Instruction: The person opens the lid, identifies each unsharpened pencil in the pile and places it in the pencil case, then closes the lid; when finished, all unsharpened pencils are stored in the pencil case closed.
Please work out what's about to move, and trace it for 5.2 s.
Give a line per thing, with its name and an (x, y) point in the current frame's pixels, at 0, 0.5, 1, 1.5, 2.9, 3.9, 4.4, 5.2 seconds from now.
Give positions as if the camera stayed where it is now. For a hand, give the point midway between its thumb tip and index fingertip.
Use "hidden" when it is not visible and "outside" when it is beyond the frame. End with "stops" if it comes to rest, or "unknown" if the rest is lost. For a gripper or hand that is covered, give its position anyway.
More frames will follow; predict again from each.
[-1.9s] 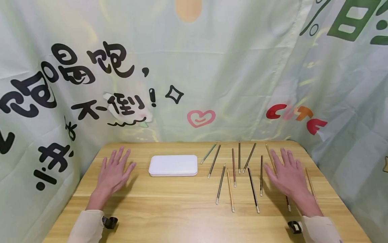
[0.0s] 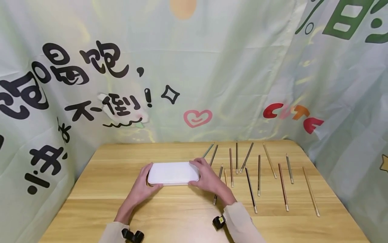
left hand: (159, 174) (162, 178) (163, 179) (163, 179) (162, 182) stops
right hand: (192, 172) (193, 179) (193, 181) (195, 180) (202, 150) (201, 153) (205, 153) (243, 159)

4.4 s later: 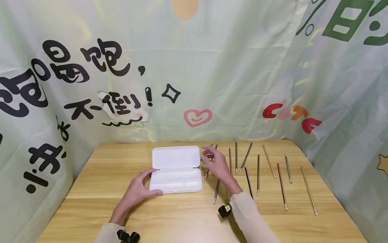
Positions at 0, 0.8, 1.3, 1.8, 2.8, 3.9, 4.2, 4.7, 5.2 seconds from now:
yellow pencil: (309, 190) (309, 190) (309, 190) (309, 190) (307, 188) (279, 168) (269, 168) (244, 168) (225, 165)
right hand: (205, 153) (243, 158) (278, 158) (307, 163) (311, 181) (284, 169) (272, 168) (249, 169) (229, 166)

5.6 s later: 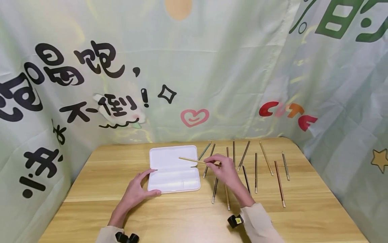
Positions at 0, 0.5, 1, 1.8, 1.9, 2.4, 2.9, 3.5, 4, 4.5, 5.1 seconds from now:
yellow pencil: (202, 163) (184, 164) (174, 173) (172, 180) stops
right hand: (209, 163) (189, 166) (180, 173) (180, 176) (182, 174) (199, 169) (230, 165) (269, 163) (282, 172) (282, 179) (280, 173)

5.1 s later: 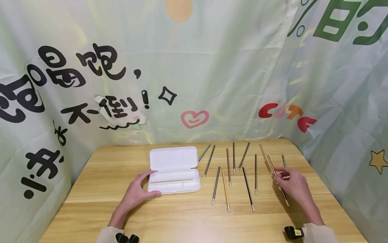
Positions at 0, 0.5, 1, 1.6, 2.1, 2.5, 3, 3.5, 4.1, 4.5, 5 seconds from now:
red striped pencil: (278, 180) (267, 172) (244, 169) (217, 166) (197, 164) (182, 167) (174, 174) (173, 179) stops
right hand: (280, 175) (268, 170) (247, 170) (220, 166) (199, 165) (185, 168) (177, 176) (175, 176) (188, 170) (202, 169) (225, 168)

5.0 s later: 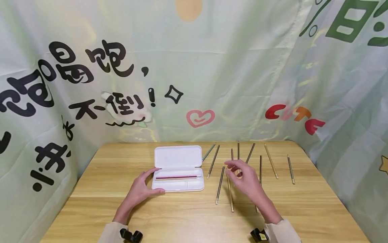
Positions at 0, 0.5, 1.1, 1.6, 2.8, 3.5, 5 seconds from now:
black striped pencil: (261, 175) (261, 175) (260, 175) (262, 176) (236, 167) (206, 167) (178, 175)
right hand: (230, 169) (253, 162) (263, 173) (266, 174) (241, 169) (213, 169) (184, 171)

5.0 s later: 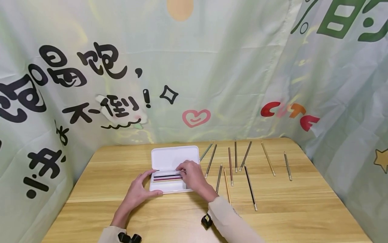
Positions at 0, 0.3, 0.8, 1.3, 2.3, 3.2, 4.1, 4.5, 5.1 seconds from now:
black striped pencil: (246, 156) (246, 156) (246, 156) (246, 156) (247, 156) (241, 150) (209, 167) (193, 173) (180, 172)
right hand: (182, 172) (190, 168) (213, 158) (242, 147) (251, 153) (247, 152) (217, 169) (203, 174) (190, 172)

